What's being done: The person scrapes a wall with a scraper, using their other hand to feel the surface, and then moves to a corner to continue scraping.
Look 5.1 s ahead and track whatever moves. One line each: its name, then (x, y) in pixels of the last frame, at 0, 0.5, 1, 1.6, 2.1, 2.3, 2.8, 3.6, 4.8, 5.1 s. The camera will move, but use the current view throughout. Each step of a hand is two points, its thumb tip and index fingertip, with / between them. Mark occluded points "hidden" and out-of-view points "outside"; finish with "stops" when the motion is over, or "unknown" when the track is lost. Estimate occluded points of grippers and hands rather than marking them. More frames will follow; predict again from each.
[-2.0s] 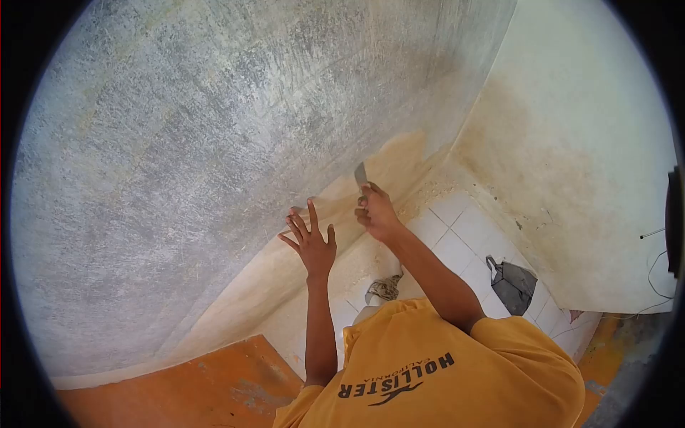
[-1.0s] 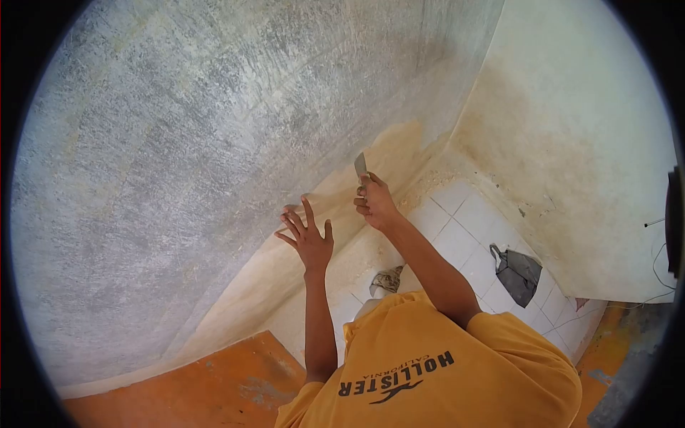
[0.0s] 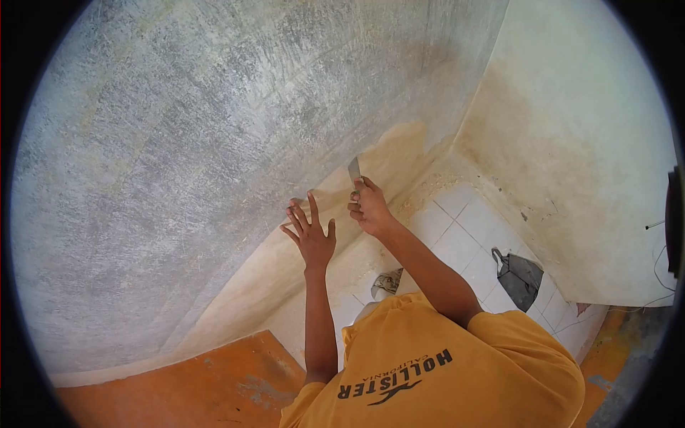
metal putty scraper: (356, 179) (359, 178) (357, 178) (360, 174) (363, 171) (365, 173) (367, 168) (386, 157) (419, 115) (417, 116)
right hand: (357, 179)/(352, 180) (361, 177)/(357, 178) (362, 179)/(360, 182) (364, 175)/(362, 180) (368, 173)/(363, 173) (368, 175)/(363, 176) (370, 169)/(366, 171) (397, 153)/(396, 156) (427, 115)/(419, 112) (429, 119)/(420, 118)

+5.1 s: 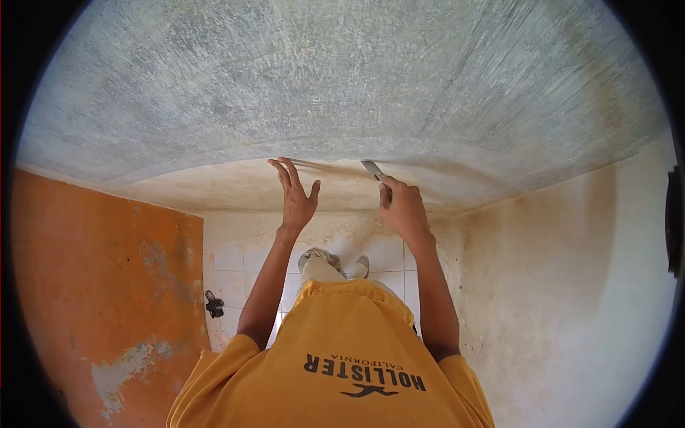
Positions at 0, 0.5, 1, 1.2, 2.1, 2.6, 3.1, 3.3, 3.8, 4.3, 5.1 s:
metal putty scraper: (378, 173) (396, 167) (380, 172) (371, 172) (362, 172) (373, 168) (369, 172) (359, 173) (354, 172) (348, 173) (291, 178)
right hand: (385, 187)/(382, 178) (404, 183)/(400, 173) (389, 188)/(387, 177) (381, 187)/(378, 176) (365, 187)/(366, 179) (378, 183)/(378, 177) (373, 189)/(374, 183) (361, 190)/(363, 182) (355, 190)/(355, 181) (353, 188)/(354, 178) (292, 184)/(288, 185)

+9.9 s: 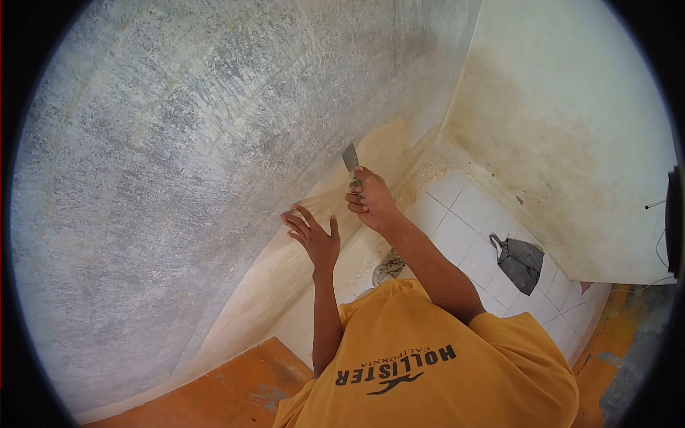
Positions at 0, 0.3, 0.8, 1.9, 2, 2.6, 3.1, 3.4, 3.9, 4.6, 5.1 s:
metal putty scraper: (353, 167) (354, 170) (354, 169) (360, 169) (357, 167) (355, 169) (354, 168) (351, 171) (351, 169) (404, 176) (414, 126)
right hand: (356, 170)/(359, 176) (358, 171)/(361, 178) (360, 169)/(364, 178) (362, 170)/(364, 176) (362, 168)/(362, 172) (358, 171)/(360, 177) (358, 170)/(361, 175) (355, 173)/(357, 178) (356, 171)/(359, 178) (405, 181)/(400, 176) (416, 129)/(413, 132)

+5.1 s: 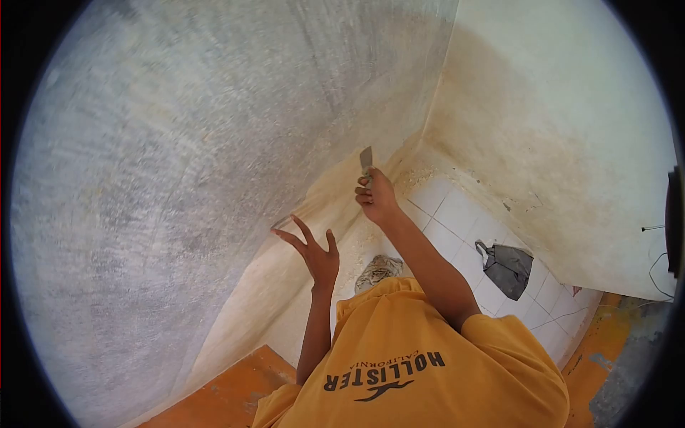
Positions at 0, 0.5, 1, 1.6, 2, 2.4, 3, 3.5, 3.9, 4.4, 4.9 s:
metal putty scraper: (367, 168) (371, 159) (374, 158) (375, 160) (371, 156) (376, 154) (380, 155) (364, 159) (374, 159) (367, 163) (365, 164)
left hand: (328, 231)/(293, 216) (342, 205)/(306, 189) unknown
right hand: (369, 171)/(367, 175) (371, 162)/(369, 163) (376, 159)/(373, 161) (373, 161)/(372, 163) (375, 157)/(371, 158) (375, 155)/(375, 157) (379, 157)/(376, 156) (370, 160)/(363, 161) (372, 160)/(370, 163) (368, 164)/(366, 167) (368, 165)/(364, 168)

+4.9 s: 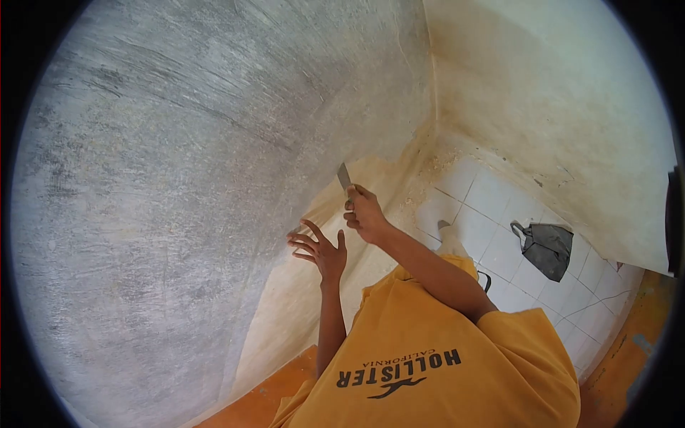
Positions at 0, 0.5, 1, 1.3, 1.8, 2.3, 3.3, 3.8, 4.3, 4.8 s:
metal putty scraper: (347, 186) (356, 181) (350, 183) (356, 174) (358, 170) (354, 175) (366, 174) (357, 178) (348, 185) (359, 175)
right hand: (350, 187)/(347, 190) (357, 183)/(352, 185) (352, 186)/(347, 188) (357, 178)/(354, 181) (361, 172)/(356, 175) (357, 176)/(354, 179) (362, 175)/(358, 174) (357, 178)/(353, 179) (351, 185)/(349, 190) (357, 178)/(352, 179)

